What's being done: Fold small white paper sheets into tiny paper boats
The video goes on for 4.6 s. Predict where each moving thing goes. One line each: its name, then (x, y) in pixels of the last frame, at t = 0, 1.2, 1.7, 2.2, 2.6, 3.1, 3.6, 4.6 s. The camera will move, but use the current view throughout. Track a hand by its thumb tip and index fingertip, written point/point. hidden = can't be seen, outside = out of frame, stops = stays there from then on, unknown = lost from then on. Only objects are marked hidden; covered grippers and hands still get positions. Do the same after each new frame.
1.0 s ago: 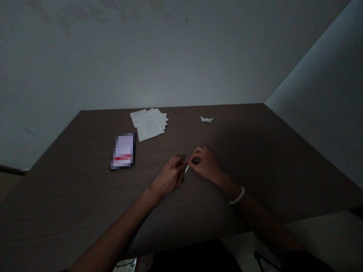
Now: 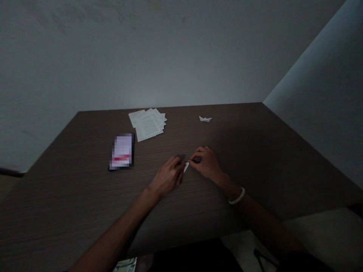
small folded white paper: (186, 167) (183, 167) (183, 164) (182, 163) (181, 162) (181, 160) (181, 161) (181, 163)
left hand: (183, 171)/(188, 166) (185, 175)/(181, 171) (181, 171)/(180, 169) (176, 166)/(175, 169) (173, 163)/(172, 164) (178, 166)/(176, 162) (177, 165)/(178, 166) (177, 165)/(177, 161)
right hand: (189, 160)/(191, 161) (190, 165)/(188, 162) (190, 165)/(189, 162) (190, 165)/(189, 163) (188, 168)/(186, 162) (189, 164)/(185, 160) stops

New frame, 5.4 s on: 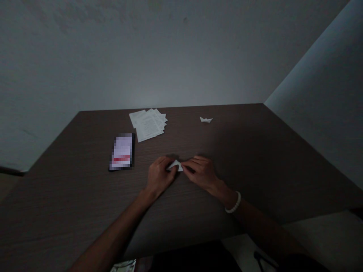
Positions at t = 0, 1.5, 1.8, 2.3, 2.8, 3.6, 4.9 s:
small folded white paper: (176, 165) (184, 166) (183, 167) (183, 166) (183, 166) (186, 168) (186, 167)
left hand: (174, 166)/(175, 162) (179, 169)/(184, 165) (179, 173)/(184, 169) (183, 171)/(184, 171) (183, 172)/(184, 170) (183, 173)/(186, 172) (182, 173)/(183, 172)
right hand: (183, 166)/(181, 168) (188, 164)/(184, 164) (189, 167)/(185, 166) (186, 167)/(186, 168) (186, 167)/(182, 161) (188, 162)/(187, 162) (193, 162)/(193, 163)

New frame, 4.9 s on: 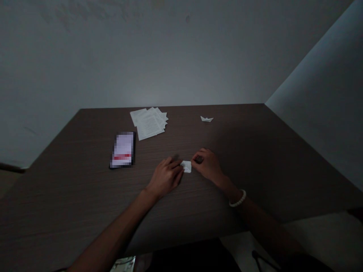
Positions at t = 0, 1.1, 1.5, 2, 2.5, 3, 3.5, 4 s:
left hand: (183, 171)/(184, 170) (179, 168)/(185, 160) (178, 170)/(180, 169) (179, 172)/(180, 171) (186, 175)/(185, 172) (183, 172)/(186, 169) (185, 173)/(186, 174) (184, 172)/(183, 173)
right hand: (194, 161)/(193, 162) (190, 165)/(184, 161) (190, 165)/(184, 161) (189, 166)/(184, 161) (189, 165)/(184, 162) (189, 169)/(188, 168) stops

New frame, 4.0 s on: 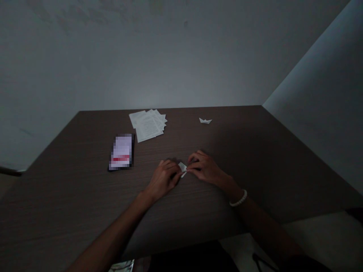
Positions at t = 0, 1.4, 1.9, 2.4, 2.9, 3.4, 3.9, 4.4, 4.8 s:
left hand: (183, 174)/(182, 174) (179, 167)/(179, 170) (179, 167)/(177, 170) (179, 167)/(177, 169) (178, 166)/(176, 169) (177, 167)/(176, 170) (176, 170)/(178, 172) (177, 173)/(179, 175) (178, 171)/(177, 173)

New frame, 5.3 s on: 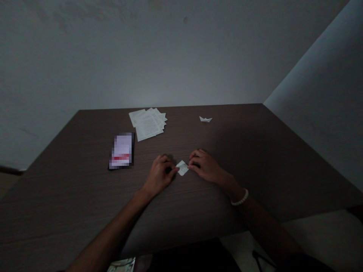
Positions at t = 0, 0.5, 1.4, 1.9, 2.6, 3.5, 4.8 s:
left hand: (178, 169)/(175, 172) (179, 167)/(180, 163) (179, 165)/(175, 169) (177, 166)/(173, 168) (177, 169)/(180, 163) (179, 170)/(182, 169) (181, 173)/(183, 175)

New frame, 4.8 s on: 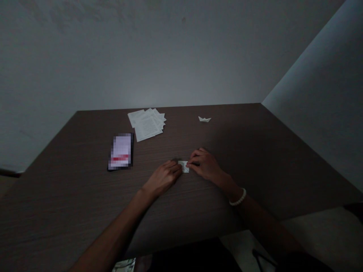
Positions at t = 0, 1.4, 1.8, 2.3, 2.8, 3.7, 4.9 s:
left hand: (180, 173)/(182, 175) (178, 171)/(183, 164) (178, 171)/(183, 164) (181, 176)/(182, 176) (181, 174)/(186, 171) (181, 174)/(185, 169) (177, 175)/(180, 174)

